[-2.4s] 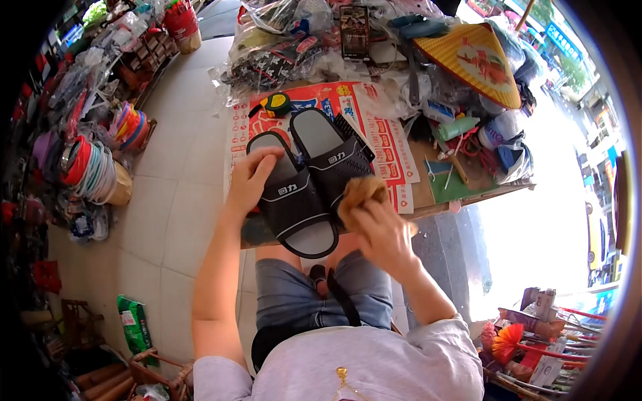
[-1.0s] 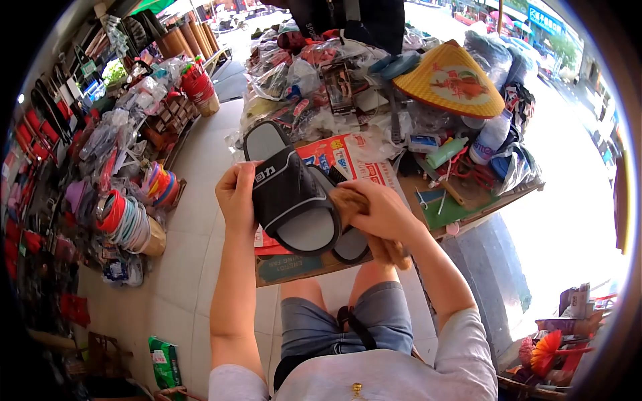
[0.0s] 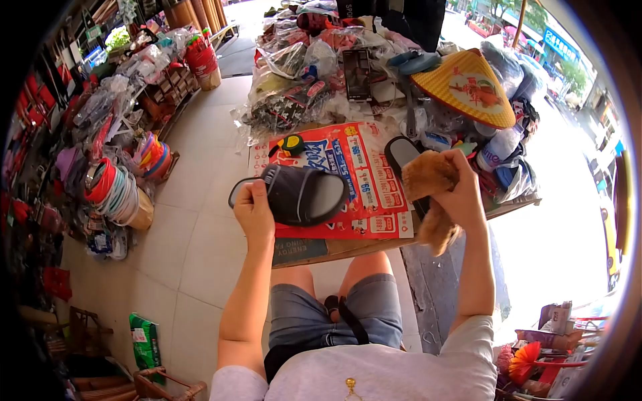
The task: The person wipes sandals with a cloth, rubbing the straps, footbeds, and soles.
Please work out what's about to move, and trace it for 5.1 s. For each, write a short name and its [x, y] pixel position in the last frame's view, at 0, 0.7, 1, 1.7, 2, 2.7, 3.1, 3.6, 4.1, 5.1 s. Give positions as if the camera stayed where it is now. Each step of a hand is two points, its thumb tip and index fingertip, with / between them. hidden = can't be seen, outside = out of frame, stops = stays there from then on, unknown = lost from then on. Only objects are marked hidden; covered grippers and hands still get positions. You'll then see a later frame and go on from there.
black and gray slide sandal: [291, 195] [308, 213] [307, 213] [308, 210] [305, 211] [297, 216] [293, 213] [310, 201] [313, 208] [305, 212]
brown cloth: [429, 188] [343, 194] [305, 203] [355, 191] [307, 244] [315, 190] [311, 189] [318, 208] [360, 200] [343, 222]
left hand: [260, 179]/[265, 192] [296, 185]/[321, 179] [289, 189]/[312, 180] [290, 185]/[322, 179] [290, 183]/[324, 184] [292, 187]/[322, 176] [285, 187]/[316, 177] [275, 197]/[310, 189] [302, 186]/[324, 189] [306, 185]/[337, 188]
right hand: [430, 190]/[435, 161] [350, 193]/[344, 178] [318, 220]/[301, 209] [369, 194]/[355, 174] [318, 263]/[295, 253] [329, 192]/[314, 171] [319, 203]/[309, 177] [329, 237]/[314, 217] [368, 210]/[359, 192] [352, 230]/[340, 207]

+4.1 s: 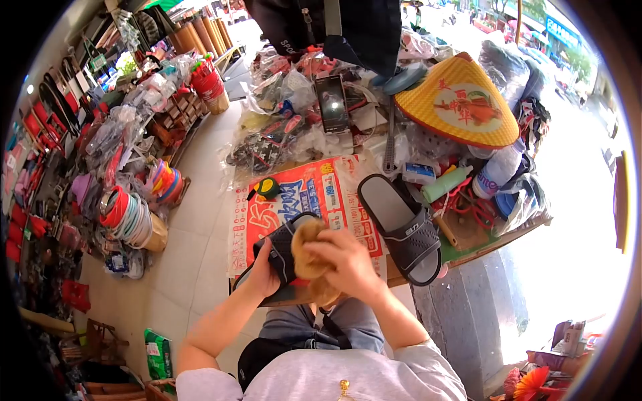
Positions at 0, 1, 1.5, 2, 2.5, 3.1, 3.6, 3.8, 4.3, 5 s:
black and gray slide sandal: [281, 255] [274, 258] [276, 252] [269, 252] [273, 245] [270, 250] [272, 264] stops
brown cloth: [312, 256] [296, 277] [288, 292] [312, 270] [320, 254] [300, 240] [314, 245] [252, 253] [276, 253] [256, 260]
left hand: [267, 236]/[295, 235] [272, 234]/[302, 236] [268, 235]/[303, 237] [276, 241]/[292, 234] [281, 239]/[289, 235] [281, 258]/[288, 251] [289, 285]/[295, 269] [291, 294]/[295, 270] [292, 287]/[296, 272] [293, 283]/[287, 260]
right hand: [323, 264]/[309, 249] [307, 283]/[291, 264] [298, 302]/[285, 287] [317, 274]/[315, 256] [330, 262]/[321, 249] [306, 259]/[297, 237] [327, 264]/[308, 240] [268, 272]/[248, 258] [288, 267]/[271, 252] [258, 285]/[239, 267]

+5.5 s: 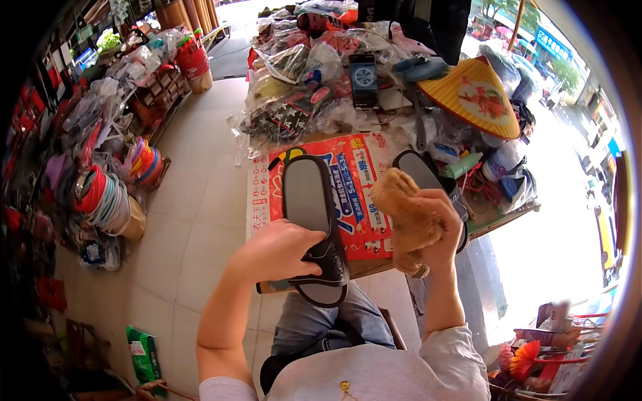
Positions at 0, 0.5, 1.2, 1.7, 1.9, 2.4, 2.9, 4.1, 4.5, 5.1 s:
black and gray slide sandal: [313, 227] [297, 230] [317, 229] [323, 232] [316, 239] [329, 220] [323, 228] [334, 222] stops
brown cloth: [406, 214] [322, 190] [357, 171] [343, 196] [323, 215] [409, 195] [349, 217] [382, 212] [374, 216] [387, 208]
left hand: [318, 270]/[306, 249] [278, 224]/[283, 213] [306, 241]/[288, 239] [326, 273]/[310, 220] [322, 284]/[287, 230] [309, 269]/[296, 213] [303, 276]/[283, 221] [305, 263]/[282, 211] stops
right hand: [396, 227]/[409, 199] [334, 192]/[322, 182] [359, 176]/[359, 160] [350, 203]/[344, 195] [335, 228]/[325, 224] [424, 202]/[407, 180] [355, 231]/[344, 221] [392, 218]/[385, 208] [382, 216]/[371, 211] [395, 210]/[383, 196]

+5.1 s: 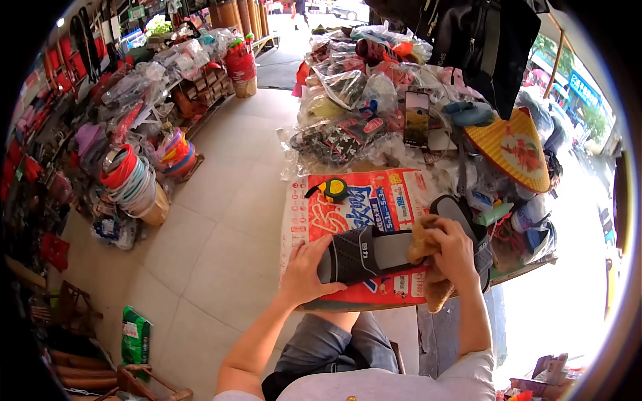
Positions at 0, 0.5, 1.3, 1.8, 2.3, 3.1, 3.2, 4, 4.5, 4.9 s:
brown cloth: [425, 248] [426, 242] [404, 257] [427, 253] [415, 250] [410, 265] [420, 259] [406, 274] [410, 276] [404, 276]
right hand: [432, 250]/[423, 236] [429, 242]/[423, 226] [398, 268]/[393, 238] [439, 244]/[445, 228] [381, 266]/[388, 248] [397, 256]/[395, 242] [414, 245]/[414, 231] [396, 257]/[394, 246] [400, 257]/[401, 247] [384, 256]/[385, 246]

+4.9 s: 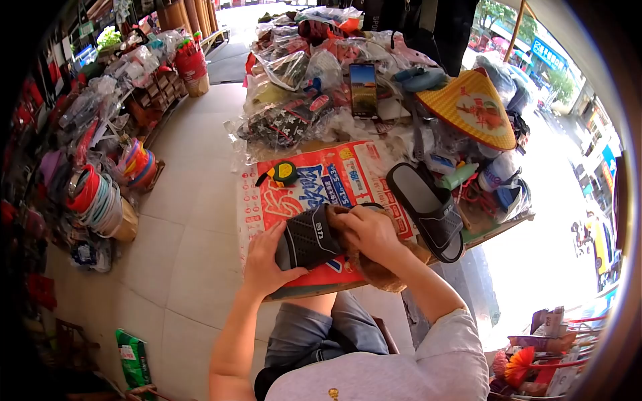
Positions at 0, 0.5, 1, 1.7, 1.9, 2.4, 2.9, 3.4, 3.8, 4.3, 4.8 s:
brown cloth: [367, 251] [366, 245] [373, 247] [371, 233] [370, 253] [365, 259] [327, 263] [341, 274] [362, 263] [383, 255] [389, 254]
left hand: [303, 273]/[281, 224] [302, 271]/[282, 223] [302, 271]/[281, 223] [302, 271]/[281, 223] [302, 271]/[281, 222] [301, 271]/[281, 223] [301, 271]/[282, 223] [284, 256]/[281, 223] stops
right hand: [343, 233]/[342, 222] [352, 219]/[351, 208] [359, 223]/[359, 212] [368, 229]/[366, 214] [363, 235]/[360, 224] [357, 238]/[353, 226] [336, 274]/[321, 258] [347, 272]/[340, 261] [368, 237]/[361, 226] [389, 221]/[387, 210] [394, 217]/[392, 207]

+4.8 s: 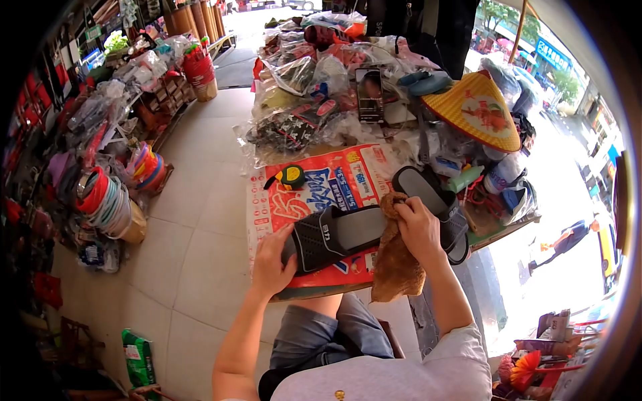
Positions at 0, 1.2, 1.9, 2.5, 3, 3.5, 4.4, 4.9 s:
black and gray slide sandal: hidden [334, 234] [324, 220] [328, 235] [329, 234] [330, 232] stops
brown cloth: [395, 256] [379, 246] [336, 225] [348, 221] [368, 233] [383, 232] [305, 240] [269, 257]
right hand: [400, 219]/[397, 209] [367, 210]/[365, 202] [342, 217]/[340, 208] [349, 217]/[342, 205] [365, 208]/[364, 195] [383, 202]/[387, 194] [304, 247]/[301, 238] [278, 254]/[270, 230]

